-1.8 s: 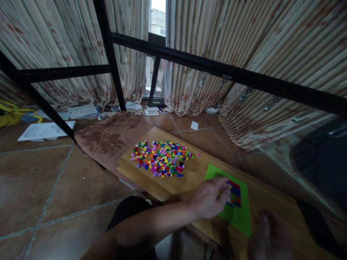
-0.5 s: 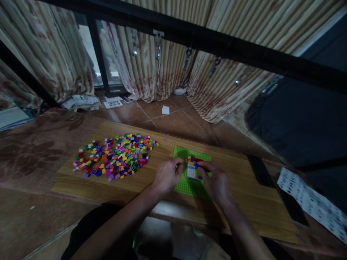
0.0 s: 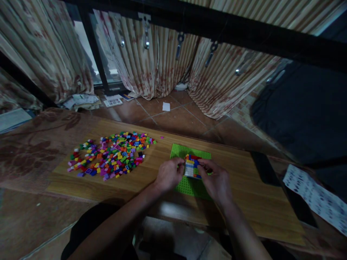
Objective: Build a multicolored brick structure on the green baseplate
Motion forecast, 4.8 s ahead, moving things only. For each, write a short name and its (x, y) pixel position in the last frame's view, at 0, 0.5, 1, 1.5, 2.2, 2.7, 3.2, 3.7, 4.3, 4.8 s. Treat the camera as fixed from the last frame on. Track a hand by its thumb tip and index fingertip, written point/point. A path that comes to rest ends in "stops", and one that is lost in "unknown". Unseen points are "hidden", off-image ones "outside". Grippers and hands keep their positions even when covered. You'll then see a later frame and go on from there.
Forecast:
magenta brick: (139, 160) (139, 160) (139, 160) (139, 160) (139, 160) (139, 160) (139, 160) (138, 164) (143, 166) (153, 166)
small yellow-orange brick: (185, 164) (190, 162) (192, 162) stops
left hand: (182, 166)/(185, 164) (185, 170)/(190, 169) (187, 170)/(192, 167) (189, 171)/(192, 168) (186, 170)/(191, 166) (168, 154)/(173, 149) (97, 131)/(103, 126) (98, 133)/(103, 128) (122, 139)/(127, 136) (151, 152)/(157, 152)
right hand: (201, 166)/(197, 163) (194, 167)/(193, 165) (200, 169)/(197, 166) (203, 171)/(196, 165) (206, 176)/(194, 167) (194, 182)/(185, 175) (144, 176)/(140, 173) (141, 167)/(138, 163) (144, 168)/(146, 168) (154, 167)/(154, 169)

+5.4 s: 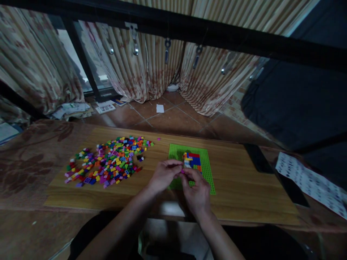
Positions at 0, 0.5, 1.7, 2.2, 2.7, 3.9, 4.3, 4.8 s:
magenta brick: (183, 172) (189, 168) (190, 164) (190, 165) hidden (182, 169) stops
left hand: (183, 168)/(184, 166) (189, 166)/(187, 160) (187, 166)/(190, 165) (187, 165)/(190, 165) (188, 166)/(191, 166) (80, 137)/(87, 136) (46, 138)/(58, 136) (43, 138)/(54, 137)
right hand: (183, 175)/(180, 172) (192, 170)/(189, 165) (200, 167)/(197, 162) (196, 171)/(191, 163) (197, 171)/(191, 165) (137, 175)/(135, 169) (139, 159)/(135, 155) (134, 156)/(135, 150)

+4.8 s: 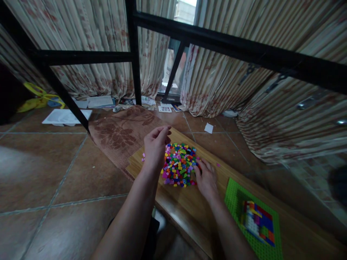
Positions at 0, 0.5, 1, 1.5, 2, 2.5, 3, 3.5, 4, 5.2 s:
long yellow brick: hidden hidden hidden hidden hidden (183, 152) (183, 152) (183, 154) (203, 160) (255, 209)
left hand: (171, 128)/(171, 128) (174, 129)/(174, 129) (163, 125)/(164, 126) (157, 124)/(157, 125) (161, 125)/(161, 126) (165, 127)/(165, 127) (167, 127)/(166, 128) (168, 128)/(167, 128) (200, 159)/(201, 156) (253, 211)/(255, 211)
right hand: (195, 167)/(195, 161) (208, 163)/(208, 159) (191, 148)/(188, 145) (191, 163)/(186, 161) (186, 156)/(183, 152) (186, 156)/(183, 151) (187, 155)/(183, 151) (187, 155)/(186, 156) (203, 164)/(202, 165) (268, 244)/(260, 238)

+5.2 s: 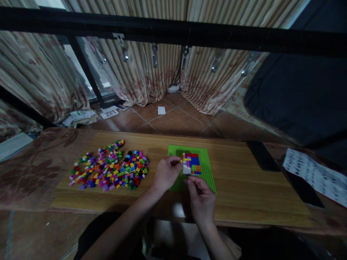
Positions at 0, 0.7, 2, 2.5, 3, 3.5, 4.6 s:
long yellow brick: (182, 161) (185, 160) (185, 166) (187, 172) (188, 172) (188, 172) (183, 161)
left hand: (180, 164)/(183, 162) (185, 163)/(185, 161) (183, 166)/(186, 164) (182, 173)/(186, 172) (183, 174)/(185, 174) (184, 173)/(184, 173) (178, 163)/(180, 163)
right hand: (189, 180)/(188, 179) (201, 181)/(199, 180) (190, 177)/(190, 172) (192, 173)/(190, 169) (200, 174)/(197, 169) (197, 171)/(199, 166) (201, 166)/(201, 162)

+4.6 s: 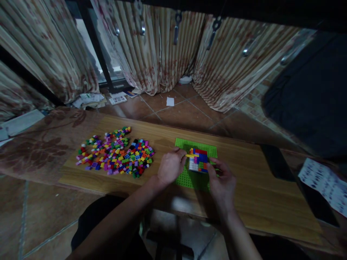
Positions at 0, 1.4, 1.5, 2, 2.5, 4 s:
long yellow brick: (190, 156) (196, 155) (197, 155) (196, 155) (181, 163) hidden
left hand: (185, 157)/(186, 158) (191, 155)/(192, 156) (192, 154)/(193, 156) (190, 154)/(192, 155) (177, 165)/(177, 166) (162, 175)/(162, 164)
right hand: (209, 164)/(209, 160) (208, 165)/(207, 161) (209, 165)/(207, 162) (209, 165)/(208, 161) (196, 167)/(197, 161) (144, 162)/(142, 162)

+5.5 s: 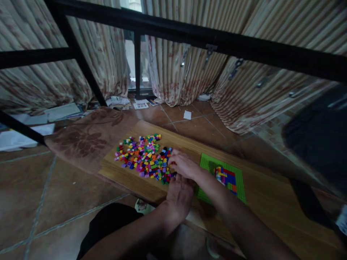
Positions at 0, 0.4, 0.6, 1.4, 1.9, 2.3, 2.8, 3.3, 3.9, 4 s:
small yellow brick: hidden hidden (172, 167) (187, 162) (217, 186) (217, 175) stops
left hand: (188, 188)/(191, 180) (187, 190)/(189, 180) (188, 190)/(190, 178) (189, 179)/(189, 175) (219, 190)/(221, 191) (217, 177)/(216, 178) (217, 175)/(215, 174) (218, 176)/(214, 175) (219, 174)/(213, 178) (219, 174)/(213, 178)
right hand: (171, 167)/(169, 169) (171, 168)/(167, 169) (174, 168)/(169, 167) (188, 163)/(185, 162) (218, 187)/(221, 186) (251, 185)/(247, 187) (253, 188)/(248, 190) (244, 181)/(239, 182) (224, 172)/(224, 172) (224, 172)/(224, 172)

